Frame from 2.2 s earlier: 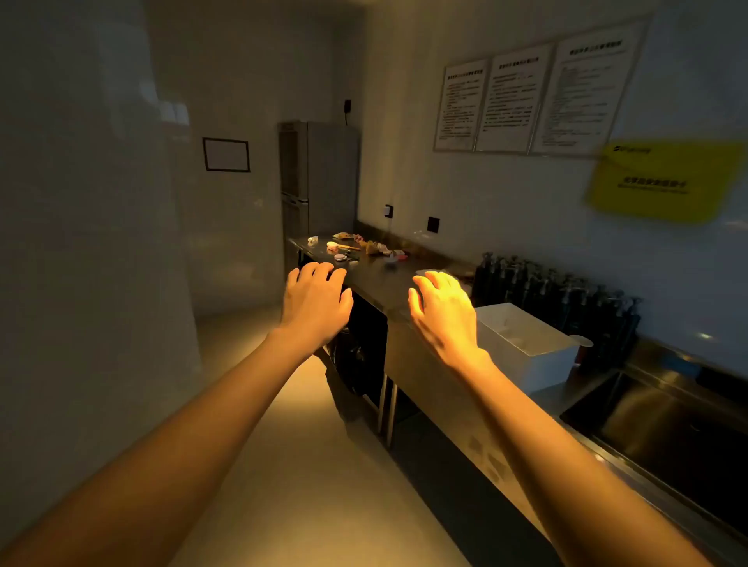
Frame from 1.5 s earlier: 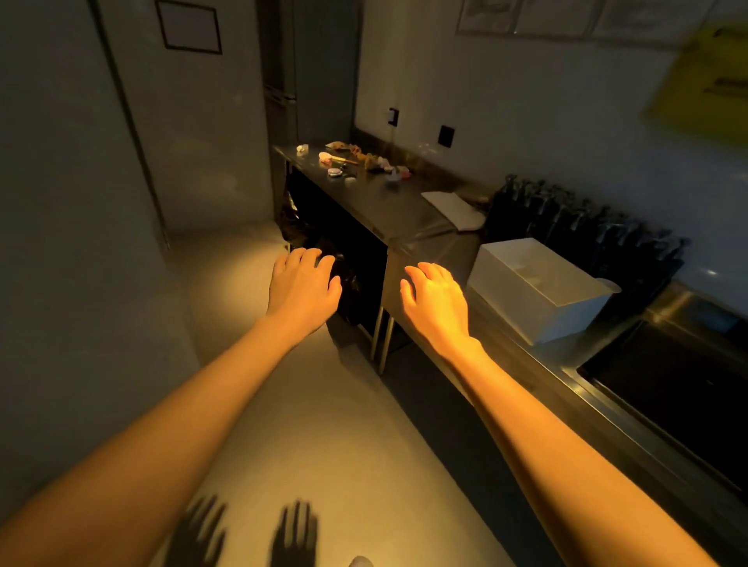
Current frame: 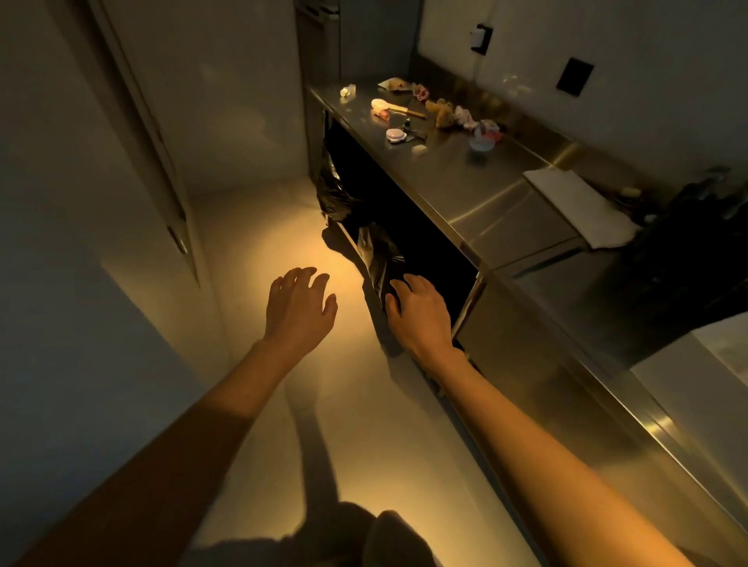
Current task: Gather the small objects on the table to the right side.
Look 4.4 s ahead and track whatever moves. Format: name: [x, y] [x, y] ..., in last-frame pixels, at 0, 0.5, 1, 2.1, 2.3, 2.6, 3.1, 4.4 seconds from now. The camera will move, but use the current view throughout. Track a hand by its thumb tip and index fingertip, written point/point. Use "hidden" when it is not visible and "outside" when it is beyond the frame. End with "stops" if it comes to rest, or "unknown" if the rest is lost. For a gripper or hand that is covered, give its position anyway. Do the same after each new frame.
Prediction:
round lilac compact: [395, 136] [395, 136] [395, 136] [395, 136] [395, 136] [395, 136] [395, 136] [409, 150]
left hand: [331, 295]/[323, 275] [321, 245]/[315, 233] [341, 191]/[332, 191] [341, 133]/[342, 131] [352, 123]/[351, 122] [371, 111]/[371, 110] [396, 112]/[398, 114] [417, 137]/[427, 144]
right hand: [392, 293]/[397, 279] [373, 243]/[376, 238] [380, 185]/[383, 182] [367, 134]/[369, 135] [377, 127]/[381, 127] [394, 118]/[399, 118] [415, 124]/[422, 124] [424, 157]/[436, 158]

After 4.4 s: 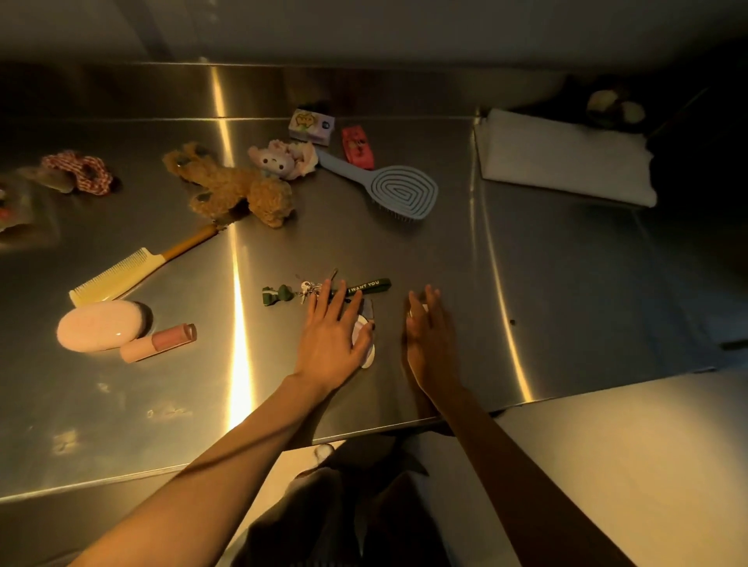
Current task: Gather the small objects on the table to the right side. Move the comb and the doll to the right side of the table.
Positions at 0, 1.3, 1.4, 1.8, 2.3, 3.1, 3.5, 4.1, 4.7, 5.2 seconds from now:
green keychain with strap: [321, 291] [527, 263] [540, 263] [561, 265] [574, 264] stops
round lilac compact: [365, 341] [589, 304] [603, 304] [626, 304] [619, 302] stops
blue hairbrush: [388, 186] [388, 186] [388, 186] [388, 186] [388, 186] [388, 186] [388, 186] [388, 186] [362, 179] [368, 182]
left hand: [369, 319]/[358, 292] [607, 280]/[571, 259] [619, 280]/[584, 259] [643, 281]/[608, 262] [607, 266]/[581, 256] [432, 274]/[414, 253] [363, 247]/[338, 223] [301, 220]/[267, 175] [288, 215]/[270, 180] [278, 204]/[263, 185]
right hand: [408, 323]/[413, 298] [623, 284]/[611, 268] [631, 285]/[622, 268] [651, 284]/[642, 267] [649, 254]/[632, 246] [498, 257]/[489, 247] [420, 239]/[415, 224] [362, 193]/[362, 170] [356, 184]/[360, 157] [364, 191]/[369, 174]

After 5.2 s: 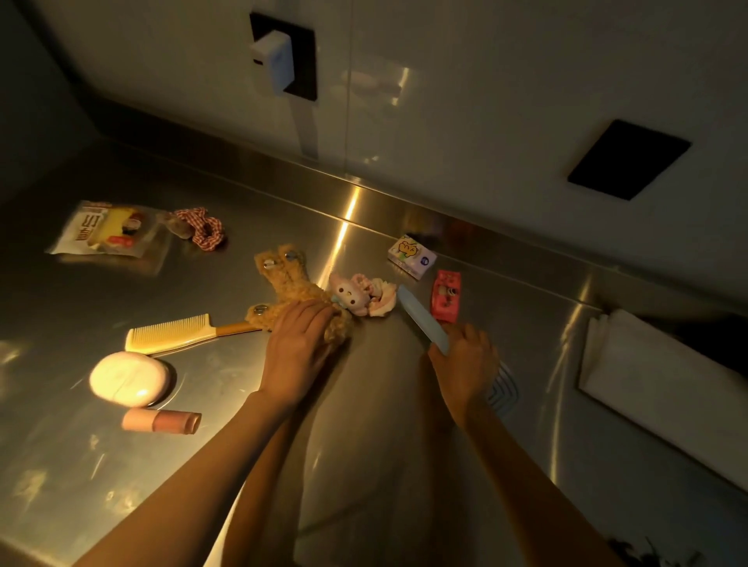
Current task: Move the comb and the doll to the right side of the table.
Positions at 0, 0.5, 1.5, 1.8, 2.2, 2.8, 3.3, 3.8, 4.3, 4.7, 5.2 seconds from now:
brown plush doll: [297, 297] [335, 357] outside outside outside [712, 551] [741, 566] outside stops
blue hairbrush: [442, 339] [476, 398] outside outside outside outside outside outside stops
left hand: [337, 335]/[333, 309] [360, 403]/[351, 361] outside outside outside outside outside outside outside outside/[381, 534] [399, 431]/[387, 399]
right hand: [433, 347]/[447, 330] [458, 414]/[474, 390] outside outside outside outside outside outside outside outside/[493, 561] [459, 434]/[471, 409]

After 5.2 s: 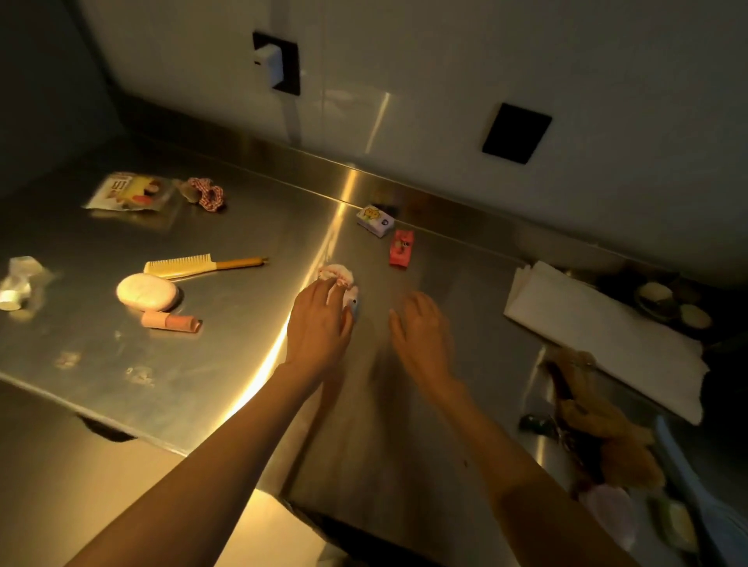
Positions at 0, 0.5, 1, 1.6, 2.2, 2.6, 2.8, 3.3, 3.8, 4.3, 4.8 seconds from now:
pink scrunchie with plush face: [341, 283] [337, 253] [333, 226] [339, 230] [367, 302] [384, 373] [409, 416] [474, 453] [508, 421] [510, 450] [510, 450]
small white cartoon box: [375, 220] [375, 220] [370, 215] [384, 231] [423, 303] [448, 386] [468, 433] [525, 463] [554, 441] [561, 457] [561, 457]
small red packet: [401, 248] [401, 248] [398, 268] [401, 285] [420, 368] [431, 459] [439, 510] [492, 540] [532, 518] [556, 515] [556, 515]
left hand: [352, 312]/[343, 289] [361, 281]/[346, 258] [356, 240]/[340, 223] [359, 241]/[346, 229] [385, 323]/[378, 305] [402, 405]/[399, 379] [428, 453]/[425, 425] [499, 495]/[490, 461] [529, 457]/[523, 431] [521, 442]/[508, 416] [423, 460]/[411, 426]
right hand: [396, 317]/[406, 302] [387, 265]/[392, 240] [367, 244]/[362, 212] [376, 242]/[374, 223] [415, 315]/[413, 302] [438, 400]/[437, 384] [457, 449]/[456, 429] [516, 474]/[513, 458] [545, 449]/[544, 432] [574, 453]/[572, 428] [505, 461]/[496, 426]

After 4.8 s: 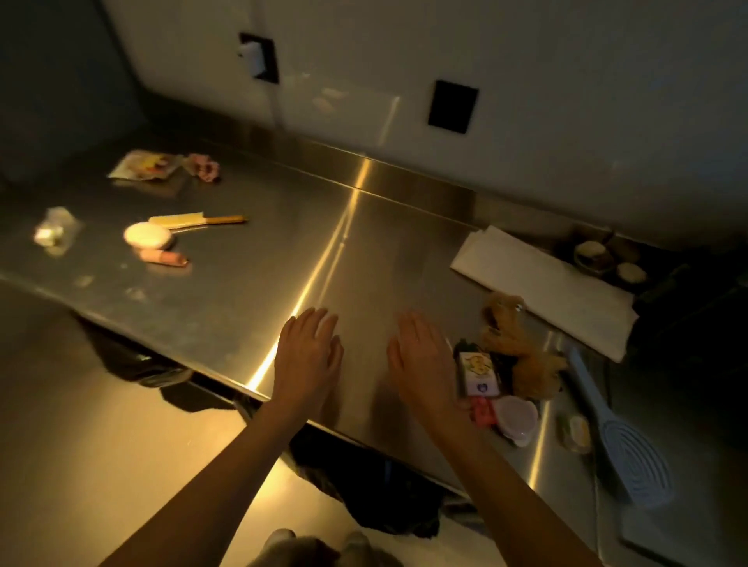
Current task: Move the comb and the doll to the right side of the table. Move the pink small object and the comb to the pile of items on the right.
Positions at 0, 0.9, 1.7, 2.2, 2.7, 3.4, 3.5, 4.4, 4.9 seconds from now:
pink oval case: [147, 235] [147, 235] [147, 235] [153, 234] [163, 235] [253, 252] [270, 260] [401, 326] [403, 332]
pink lip gloss tube: [162, 257] [162, 257] [177, 260] [186, 262] [187, 262] [248, 288] [264, 295] [340, 335] [391, 361]
yellow comb with wooden handle: [195, 220] [195, 220] [195, 220] [194, 217] [198, 212] [274, 230] [296, 245] [474, 336] [453, 313]
left hand: [334, 337]/[333, 320] [99, 336]/[95, 322] [167, 236]/[159, 227] [175, 233]/[165, 218] [173, 232]/[173, 222] [252, 259]/[265, 253] [271, 267]/[285, 261] [413, 342]/[418, 328] [400, 323]/[406, 307]
right hand: [395, 338]/[398, 320] [143, 324]/[154, 301] [200, 231]/[210, 220] [218, 225]/[221, 214] [223, 228]/[224, 219] [295, 255]/[303, 260] [313, 272]/[321, 277] [487, 376]/[494, 371] [465, 334]/[476, 328]

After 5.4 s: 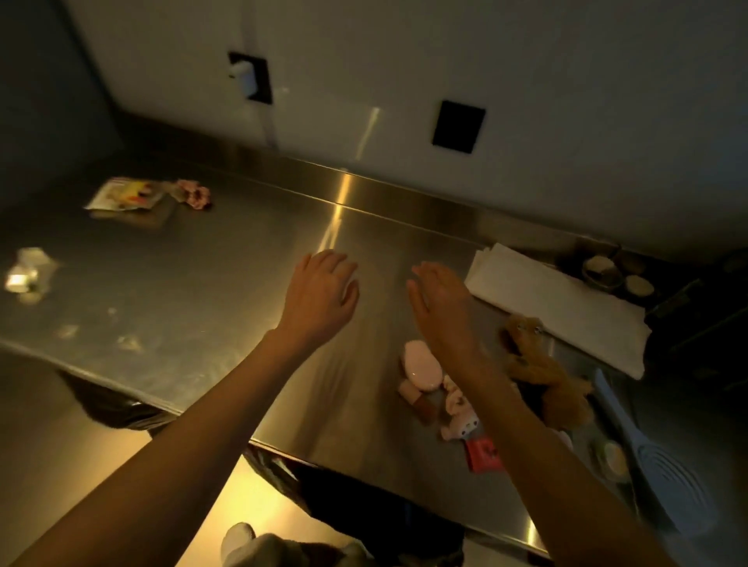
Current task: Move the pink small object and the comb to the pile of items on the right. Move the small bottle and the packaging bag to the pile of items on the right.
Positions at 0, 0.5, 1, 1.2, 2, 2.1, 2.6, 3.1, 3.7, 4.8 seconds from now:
small clear bottle with white cap: [26, 270] [26, 270] [26, 270] [26, 270] [32, 255] [42, 249] [88, 222] hidden hidden hidden
red checkered scrunchie: [192, 193] [192, 193] [192, 193] [192, 193] [192, 193] [192, 193] [188, 192] [192, 205] [210, 269] [357, 419]
left hand: [354, 283]/[350, 273] [166, 294]/[166, 281] outside/[5, 311] outside [55, 268]/[33, 248] [58, 266]/[36, 247] [96, 241]/[86, 217] [116, 231]/[113, 214] [161, 263]/[164, 248] [290, 412]/[303, 376]
right hand: [417, 285]/[418, 277] [229, 272]/[240, 262] [84, 304]/[96, 292] [66, 308]/[76, 295] [119, 235]/[127, 222] [130, 230]/[138, 217] [171, 204]/[175, 180] [170, 197]/[185, 194] [191, 267]/[204, 253] [333, 425]/[361, 415]

